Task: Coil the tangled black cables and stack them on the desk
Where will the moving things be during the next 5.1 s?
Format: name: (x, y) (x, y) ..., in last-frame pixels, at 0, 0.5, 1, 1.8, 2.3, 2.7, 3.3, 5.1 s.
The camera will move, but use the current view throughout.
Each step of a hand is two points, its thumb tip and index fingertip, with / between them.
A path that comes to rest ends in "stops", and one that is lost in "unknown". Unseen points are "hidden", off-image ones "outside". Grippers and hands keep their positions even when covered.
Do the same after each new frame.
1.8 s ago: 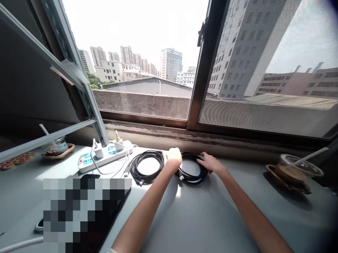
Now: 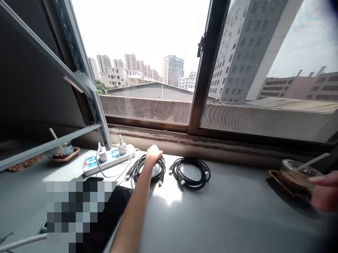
black HDMI cable: hidden (144, 154) (159, 147) (157, 151) (179, 145) (180, 143) (185, 142) hidden

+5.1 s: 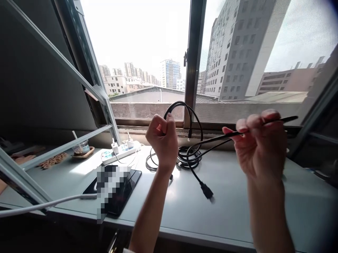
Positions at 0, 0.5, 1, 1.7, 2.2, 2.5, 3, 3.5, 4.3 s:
black HDMI cable: (196, 141) (193, 138) (206, 139) (194, 135) (183, 128) (185, 127) (179, 125) (176, 132) (182, 127)
left hand: (172, 115)/(163, 136) (143, 120)/(139, 133) (184, 114)/(175, 135) (194, 116)/(177, 130) (169, 112)/(165, 131) (159, 108)/(158, 129) (149, 109)/(151, 129) (167, 113)/(163, 132) (162, 116)/(162, 105)

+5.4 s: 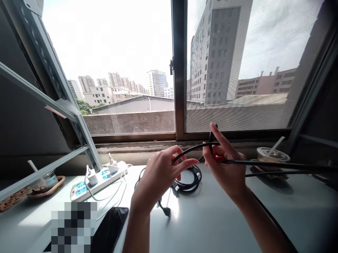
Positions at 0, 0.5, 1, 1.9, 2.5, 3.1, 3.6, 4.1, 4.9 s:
black HDMI cable: (210, 148) (207, 151) (206, 150) (194, 190) (183, 168) (223, 157) (231, 154) (229, 152) (227, 155)
black HDMI cable: (158, 200) (158, 200) (158, 200) (158, 200) (158, 200) (158, 200) (154, 186) (148, 176) (146, 181)
left hand: (193, 160)/(183, 164) (190, 144)/(183, 158) (181, 135)/(177, 155) (194, 141)/(200, 150) (190, 136)/(195, 138) (190, 173)/(185, 181) (162, 166)/(156, 171) (142, 167)/(138, 161) unknown
right hand: (205, 147)/(212, 121) (196, 149)/(197, 128) (195, 144)/(193, 134) (186, 176)/(179, 152) (182, 179)/(177, 149) (220, 147)/(228, 119) (225, 146)/(235, 118) (223, 145)/(231, 120) (218, 147)/(226, 122)

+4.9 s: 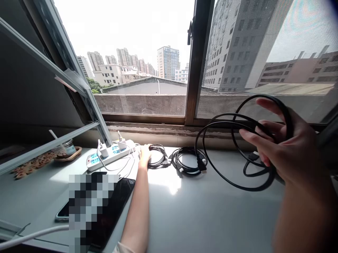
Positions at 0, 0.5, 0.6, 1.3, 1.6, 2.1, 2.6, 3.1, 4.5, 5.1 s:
black HDMI cable: (245, 143) (244, 142) (243, 142) (239, 146) (235, 143) (202, 141) (202, 127) (219, 138) (217, 155) (206, 127)
right hand: (237, 132)/(253, 104) (239, 132)/(255, 101) (238, 130)/(252, 102) (232, 136)/(243, 110) (228, 134)/(243, 105) (197, 146)/(198, 122) (245, 116)/(235, 101) (285, 105)/(280, 92) (226, 140)/(209, 126) (219, 131)/(216, 128)

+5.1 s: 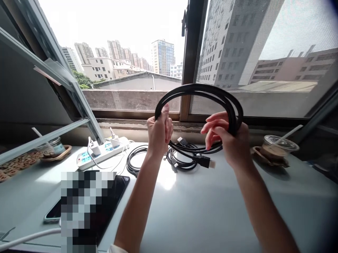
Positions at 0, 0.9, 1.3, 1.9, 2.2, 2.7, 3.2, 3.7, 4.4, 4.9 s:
black HDMI cable: (200, 121) (225, 107) (207, 116) (204, 127) (204, 127) (203, 130) (206, 132) (195, 144) (194, 143) (200, 130)
left hand: (169, 105)/(165, 130) (201, 121)/(209, 133) (178, 112)/(181, 123) (185, 117)/(182, 126) (193, 112)/(173, 128) (186, 108)/(184, 121) (191, 107)/(185, 121) (200, 120)/(195, 124) (199, 120)/(194, 119) (188, 121)/(189, 125)
right hand: (212, 125)/(209, 122) (231, 119)/(245, 137) (221, 118)/(243, 93) (218, 116)/(223, 98) (221, 114)/(224, 100) (221, 114)/(219, 101) (216, 115)/(215, 107) (203, 126)/(197, 114) (197, 129)/(199, 120) (216, 114)/(218, 111)

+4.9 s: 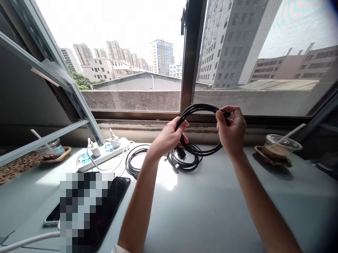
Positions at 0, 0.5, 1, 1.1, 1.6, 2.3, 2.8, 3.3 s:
black HDMI cable: (201, 130) (192, 126) (189, 131) (185, 131) (186, 130) (187, 130) (189, 140) (186, 151)
left hand: (188, 122)/(189, 125) (178, 109)/(183, 113) (180, 114)/(180, 117) (184, 116)/(178, 119) (182, 108)/(180, 118) (178, 105)/(178, 117) (182, 132)/(178, 128) (175, 144)/(172, 141)
right hand: (217, 113)/(219, 111) (205, 120)/(207, 116) (204, 124)/(202, 118) (202, 124)/(200, 118) (205, 121)/(204, 116) (206, 119)/(204, 106) (199, 129)/(198, 124) (193, 144)/(194, 142)

